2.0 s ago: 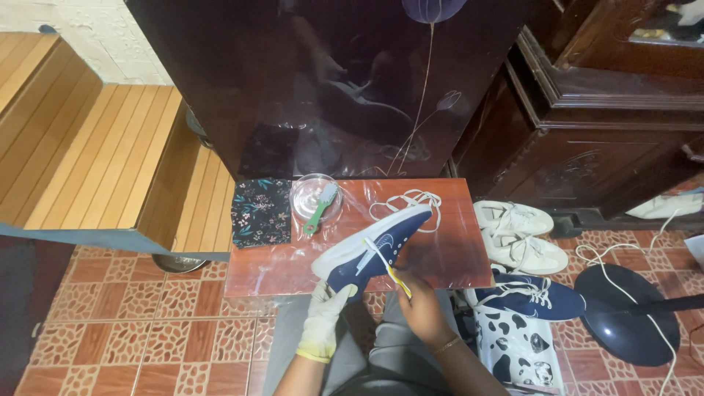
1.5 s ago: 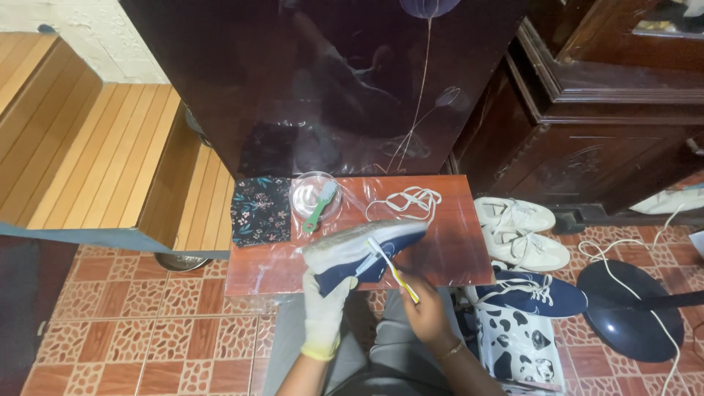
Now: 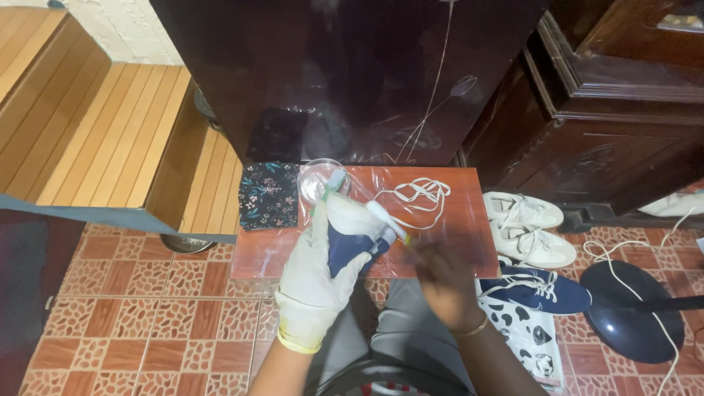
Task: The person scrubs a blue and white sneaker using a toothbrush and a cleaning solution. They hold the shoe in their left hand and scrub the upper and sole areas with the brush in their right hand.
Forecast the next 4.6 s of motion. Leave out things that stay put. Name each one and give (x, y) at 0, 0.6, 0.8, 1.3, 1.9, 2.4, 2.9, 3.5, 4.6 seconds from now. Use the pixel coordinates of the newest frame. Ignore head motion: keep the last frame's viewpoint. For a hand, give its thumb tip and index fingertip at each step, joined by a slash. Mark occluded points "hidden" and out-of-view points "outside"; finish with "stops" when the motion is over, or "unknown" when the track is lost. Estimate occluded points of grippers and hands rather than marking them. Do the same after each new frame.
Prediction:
unlaced navy sneaker with white sole: (354, 233) (350, 234) (348, 234) (353, 237) (366, 237) (359, 238) (353, 242) (360, 246) (338, 259)
white and yellow toothbrush: (401, 233) (407, 245) (400, 250) (401, 255) (418, 238) (415, 256) (416, 262) (419, 265) (406, 257)
left hand: (365, 256)/(323, 194) (362, 253)/(319, 196) (360, 252)/(316, 197) (366, 256)/(323, 200) (375, 263)/(334, 208) (369, 266)/(327, 211) (363, 269)/(328, 210) (343, 272)/(349, 224) (337, 294)/(318, 251)
right hand: (421, 261)/(410, 246) (421, 268)/(413, 256) (415, 267)/(405, 256) (413, 271)/(419, 279) (432, 265)/(429, 251) (425, 274)/(423, 262) (426, 277)/(423, 271) (439, 287)/(430, 272) (420, 273)/(412, 257)

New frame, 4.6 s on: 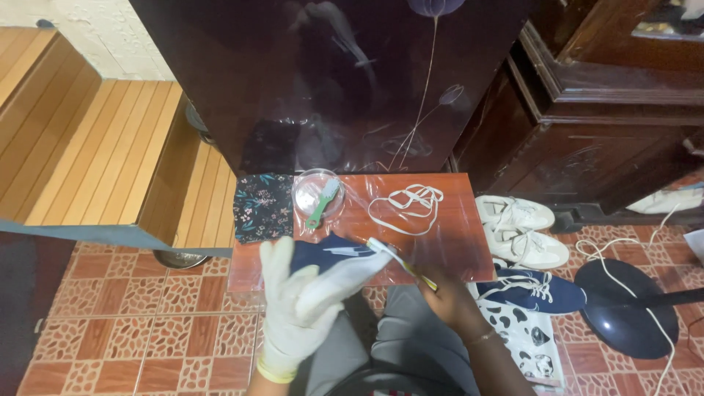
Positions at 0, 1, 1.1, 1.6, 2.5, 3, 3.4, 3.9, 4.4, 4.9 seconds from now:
unlaced navy sneaker with white sole: (336, 270) (350, 259) (346, 259) (343, 259) (353, 257) (346, 250) (346, 250) (345, 253) (351, 249) (350, 250)
white and yellow toothbrush: (403, 264) (418, 255) (414, 254) (410, 253) (384, 229) (326, 197) (330, 191) (336, 192) (405, 266) (423, 247)
left hand: (336, 304)/(315, 262) (321, 298)/(304, 287) (318, 296)/(300, 284) (270, 265)/(273, 253) (320, 254)/(310, 243) (313, 249)/(306, 245) stops
right hand: (417, 280)/(409, 264) (428, 275)/(426, 260) (424, 274)/(421, 258) (416, 272)/(416, 259) (394, 249)/(388, 229) (344, 206)/(329, 196) (344, 198)/(334, 194) (350, 206)/(346, 196) (414, 281)/(416, 273) (432, 265)/(429, 253)

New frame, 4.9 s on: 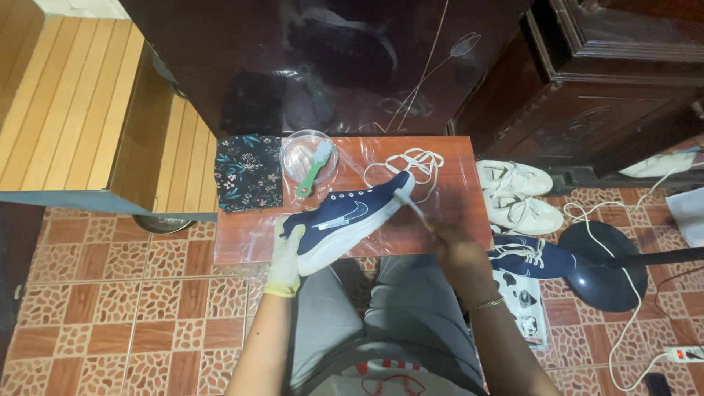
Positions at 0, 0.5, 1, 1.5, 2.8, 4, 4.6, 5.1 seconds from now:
white and yellow toothbrush: (424, 218) (386, 240) (394, 240) (391, 241) (407, 222) (416, 224) (433, 205) (435, 201)
left hand: (304, 223)/(296, 218) (300, 227)/(296, 218) (301, 228)/(295, 220) (304, 222)/(297, 218) (307, 227)/(296, 220) (313, 229)/(299, 218) (317, 231)/(300, 221) (318, 233)/(302, 223)
right hand: (432, 236)/(429, 223) (407, 261)/(391, 239) (412, 260)/(398, 237) (403, 257)/(395, 241) (411, 237)/(413, 225) (429, 239)/(440, 224) (441, 215)/(431, 206) (446, 214)/(433, 203)

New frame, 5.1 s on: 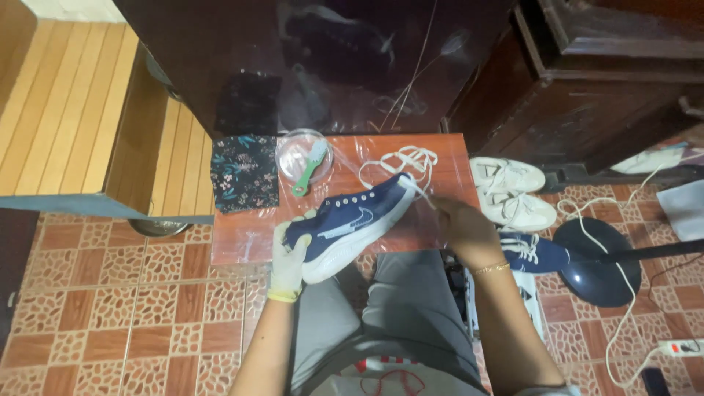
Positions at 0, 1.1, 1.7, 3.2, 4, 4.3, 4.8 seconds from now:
unlaced navy sneaker with white sole: (350, 223) (337, 221) (352, 223) (340, 220) (339, 218) (337, 217) (343, 220)
white and yellow toothbrush: (427, 198) (328, 155) (384, 237) (399, 224) (385, 229) (368, 239) (396, 212)
left hand: (313, 232)/(296, 221) (302, 230)/(291, 225) (327, 242)/(304, 231) (308, 235)/(289, 221) (304, 232)/(285, 220) (302, 231)/(283, 220) (316, 240)/(296, 225)
right hand: (438, 210)/(426, 199) (344, 165)/(336, 158) (394, 257)/(387, 240) (413, 243)/(409, 235) (397, 246)/(385, 229) (380, 256)/(371, 241) (409, 230)/(401, 216)

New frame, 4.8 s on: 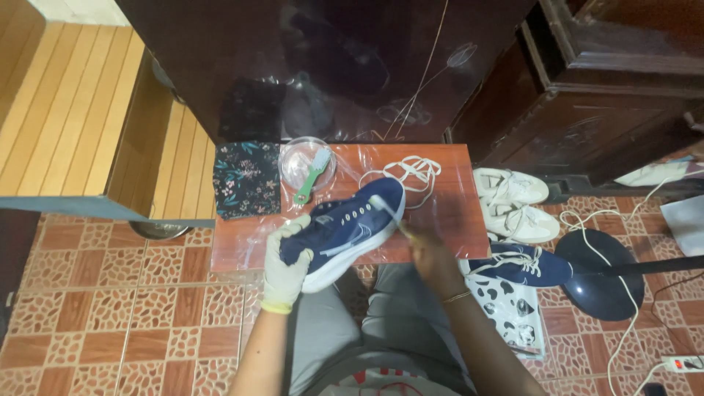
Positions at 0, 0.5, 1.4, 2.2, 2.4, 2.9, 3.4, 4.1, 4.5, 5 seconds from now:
unlaced navy sneaker with white sole: (344, 230) (352, 233) (355, 236) (356, 235) (356, 236) (355, 234) (355, 234) (355, 235) (353, 236) (367, 233)
white and yellow toothbrush: (398, 222) (422, 212) (413, 219) (402, 225) (423, 214) (420, 224) (428, 216) (411, 217) (411, 216) (436, 215)
left hand: (317, 249)/(297, 234) (329, 260)/(310, 244) (332, 269)/(315, 254) (334, 269)/(316, 255) (335, 267)/(316, 254) (336, 266)/(318, 253) (335, 268)/(318, 255) (328, 271)/(316, 252) (341, 283)/(304, 225) (342, 276)/(342, 242)
right hand: (410, 241)/(403, 226) (430, 230)/(424, 217) (420, 237)/(419, 230) (409, 241)/(402, 225) (432, 232)/(427, 215) (428, 242)/(425, 229) (433, 233)/(431, 217) (420, 234)/(413, 218) (422, 232)/(415, 217) (449, 235)/(435, 221)

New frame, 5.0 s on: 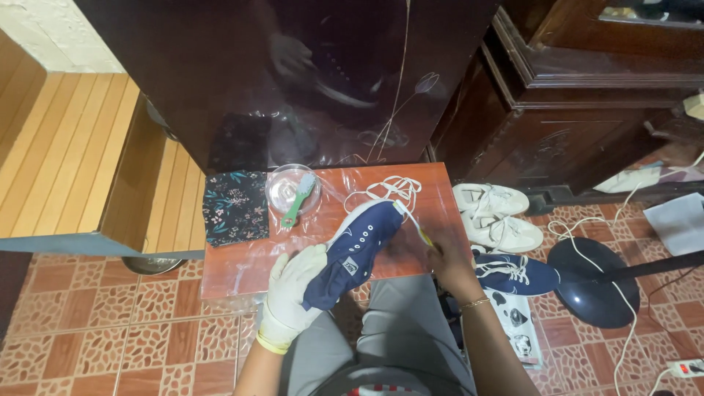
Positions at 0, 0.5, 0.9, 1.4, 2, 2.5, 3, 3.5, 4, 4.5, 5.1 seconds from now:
unlaced navy sneaker with white sole: (352, 251) (345, 242) (346, 241) (346, 243) (335, 247) (337, 247) (347, 242) (345, 242) (347, 242) (348, 244) (344, 250)
white and yellow toothbrush: (419, 230) (408, 226) (402, 224) (368, 217) (309, 191) (350, 180) (404, 224) (412, 210) (412, 204) (414, 205) (343, 189)
left hand: (331, 295)/(329, 262) (322, 295)/(321, 263) (321, 282)/(323, 258) (326, 287)/(326, 263) (321, 282)/(318, 257) (320, 282)/(316, 258) (324, 286)/(323, 262) (325, 286)/(324, 261) (317, 291)/(313, 262) (283, 274)/(300, 250) (284, 266)/(311, 254)
right hand: (433, 248)/(419, 236) (415, 246)/(412, 224) (409, 239)/(400, 231) (382, 233)/(380, 220) (328, 197)/(321, 190) (363, 193)/(355, 184) (402, 233)/(400, 228) (410, 212)/(411, 208) (405, 204)/(408, 203) (415, 209)/(423, 210) (351, 193)/(349, 184)

